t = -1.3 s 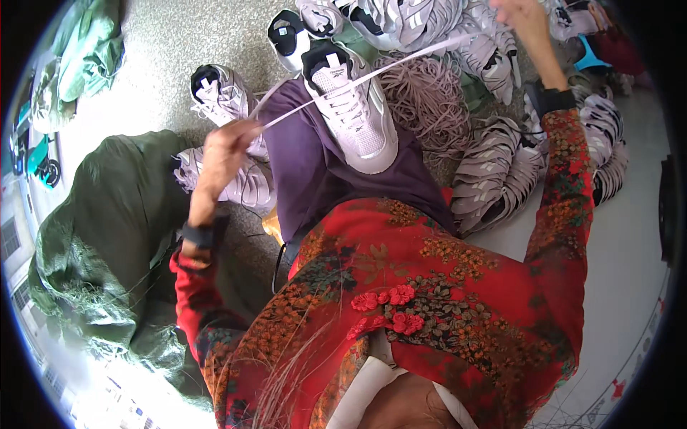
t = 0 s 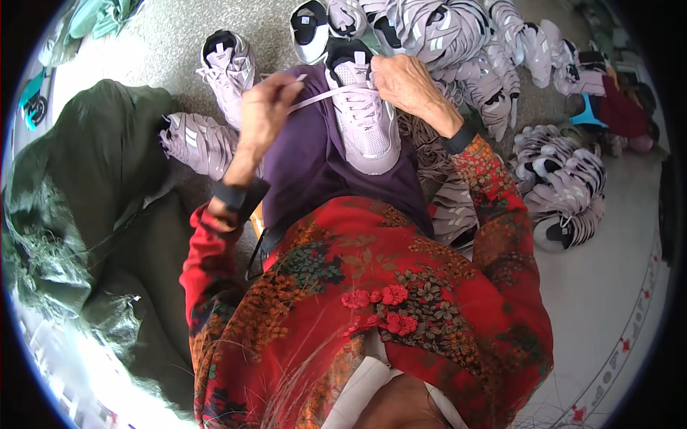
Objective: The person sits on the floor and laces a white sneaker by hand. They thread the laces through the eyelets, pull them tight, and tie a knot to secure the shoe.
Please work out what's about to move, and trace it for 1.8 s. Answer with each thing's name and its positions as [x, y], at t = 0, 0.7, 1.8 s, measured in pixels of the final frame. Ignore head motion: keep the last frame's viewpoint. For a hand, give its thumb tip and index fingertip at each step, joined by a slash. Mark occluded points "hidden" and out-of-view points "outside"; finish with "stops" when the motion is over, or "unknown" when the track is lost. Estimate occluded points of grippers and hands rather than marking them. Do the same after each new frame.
pale pink flat shoelace: [346, 91] [352, 88] [360, 96]
left hand: [296, 87]/[294, 85] [326, 87]/[325, 85] [342, 85]/[336, 79]
right hand: [379, 71]/[386, 73] [385, 75]/[385, 76] [386, 90]/[386, 77]

